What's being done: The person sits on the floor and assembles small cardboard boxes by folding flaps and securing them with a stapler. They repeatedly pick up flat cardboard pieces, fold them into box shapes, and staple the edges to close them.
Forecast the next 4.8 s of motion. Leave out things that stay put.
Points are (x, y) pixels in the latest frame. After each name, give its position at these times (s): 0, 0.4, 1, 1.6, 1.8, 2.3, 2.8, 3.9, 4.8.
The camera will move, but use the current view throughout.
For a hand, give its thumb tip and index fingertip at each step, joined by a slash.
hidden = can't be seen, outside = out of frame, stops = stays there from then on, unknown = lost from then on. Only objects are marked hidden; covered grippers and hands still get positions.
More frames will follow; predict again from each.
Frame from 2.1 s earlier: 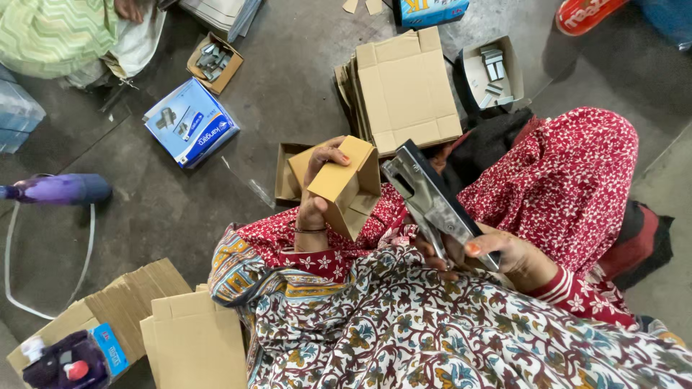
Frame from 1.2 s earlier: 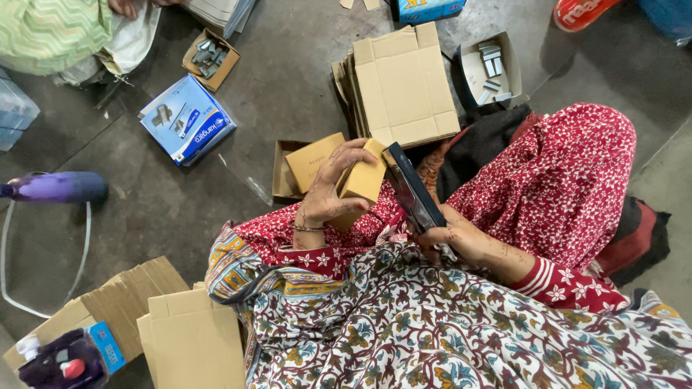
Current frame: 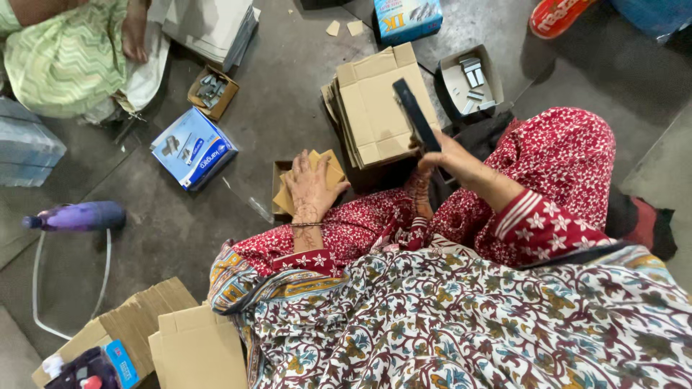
metal plier stapler: (416, 117) (453, 76) (453, 78) (400, 103) (381, 112) (381, 112) (381, 112) (406, 143) (405, 197)
tan cardboard box: (384, 104) (388, 95) (383, 98) (374, 138) (399, 167) (385, 201) (383, 204) (332, 188) (356, 191)
left hand: (349, 182)/(327, 152) (394, 132)/(364, 94) (370, 121)/(341, 95) (349, 178)/(345, 155) (355, 173)/(353, 154) (333, 166)/(352, 161) (346, 179)/(342, 145) (313, 199)/(321, 160) (370, 219)/(360, 177)
right hand: (419, 162)/(409, 136) (421, 116)/(414, 99) (421, 119)/(416, 97) (411, 95)/(402, 88) (422, 124)/(418, 100) (401, 165)/(391, 148) (370, 166)/(376, 154) (422, 170)/(402, 166) (424, 238)/(411, 233)

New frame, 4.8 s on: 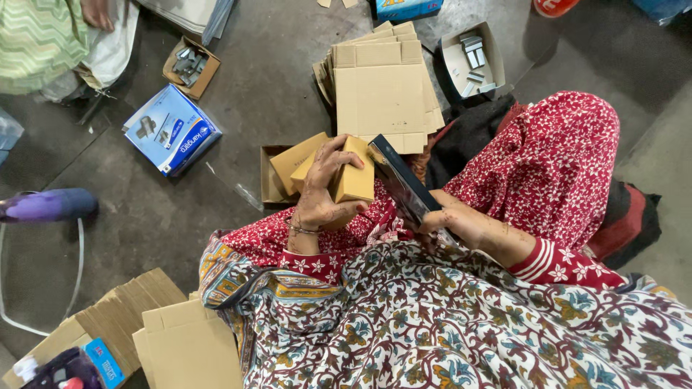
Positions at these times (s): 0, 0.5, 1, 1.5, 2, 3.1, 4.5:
metal plier stapler: (407, 186) (411, 216) (401, 202) (387, 87) stops
tan cardboard box: (353, 178) (356, 178) (346, 169) (320, 179) stops
tan cardboard box with printed text: (379, 97) (379, 97) (379, 97) (339, 119) (382, 187) (364, 180) (364, 183)
left hand: (370, 209)/(359, 164) (368, 207)/(363, 163) (362, 199)/(351, 153) (313, 184)/(251, 126) (367, 170)/(363, 134) (348, 150)/(338, 127) (337, 153)/(360, 137)
right hand: (425, 227)/(409, 222) (443, 262)/(405, 239) (410, 240)/(395, 217) (395, 84)/(387, 82) (409, 151)/(402, 147) (356, 169)/(352, 150) (359, 148)/(340, 132)

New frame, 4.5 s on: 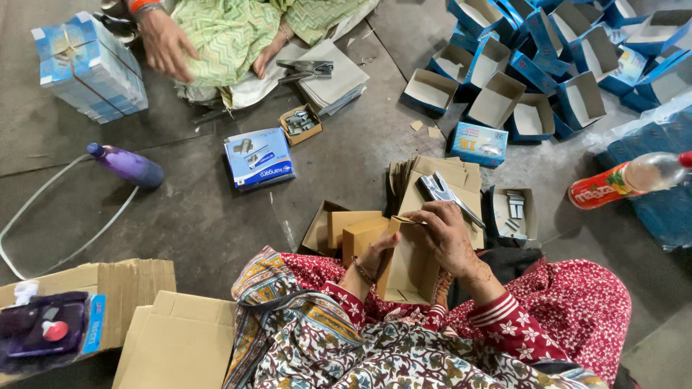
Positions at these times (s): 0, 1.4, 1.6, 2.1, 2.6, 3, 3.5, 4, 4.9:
metal plier stapler: (446, 197) (463, 213) (458, 244) (425, 248) (426, 238) (421, 246) (422, 273) (443, 256) (517, 195)
tan cardboard box with printed text: (411, 261) (359, 208) (367, 211) (369, 212) (375, 217) (379, 226) (385, 227) (366, 206) (340, 223)
left hand: (400, 228)/(419, 225) (346, 202)/(346, 167) (349, 209)/(352, 172) (372, 246)/(372, 196) (383, 254)/(382, 207) (386, 258)/(390, 215) (394, 257)/(399, 222) (385, 234)/(379, 201) (439, 214)/(434, 180)
right hand: (419, 232)/(412, 213) (478, 226)/(438, 220) (478, 264)/(423, 244) (433, 285)/(401, 270) (430, 271)/(404, 261) (415, 283)/(410, 280) (425, 321)/(409, 297) (432, 294)/(418, 264) (464, 218)/(460, 209)

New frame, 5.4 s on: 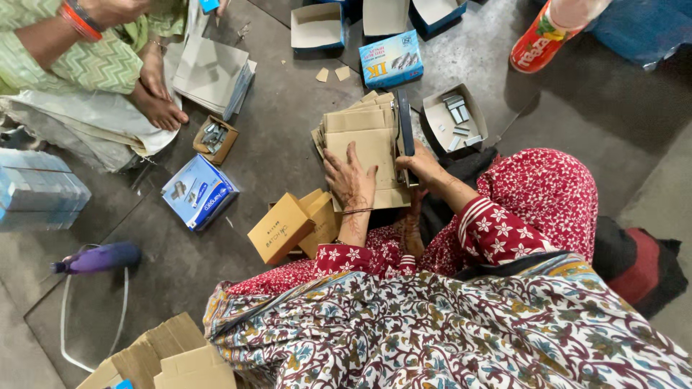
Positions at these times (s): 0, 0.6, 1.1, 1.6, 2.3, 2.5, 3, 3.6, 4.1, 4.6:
metal plier stapler: (403, 138) (417, 141) (326, 181) (326, 181) (326, 181) (326, 181) (326, 181) (355, 173) (361, 180) (375, 262)
tan creased cardboard box blank: (365, 160) (357, 166) (345, 219) (351, 226) (346, 259) (343, 259) (348, 261) (312, 253) (312, 246) (297, 248)
left hand: (378, 162)/(349, 134) (339, 162)/(328, 143) (314, 205)/(316, 193) (320, 212)/(310, 186) (325, 210)/(321, 191) (317, 217)/(318, 194) (325, 225)/(350, 196) (265, 222)/(300, 189) (264, 214)/(293, 180) (288, 241)/(307, 198)
right hand: (393, 161)/(392, 146) (397, 156)/(391, 136) (380, 163)/(372, 141) (395, 177)/(394, 152) (347, 219)/(344, 192) (342, 218)/(350, 199) (346, 206)/(354, 198) (348, 173)/(353, 133) (342, 169)/(352, 164) (411, 284)/(379, 274)

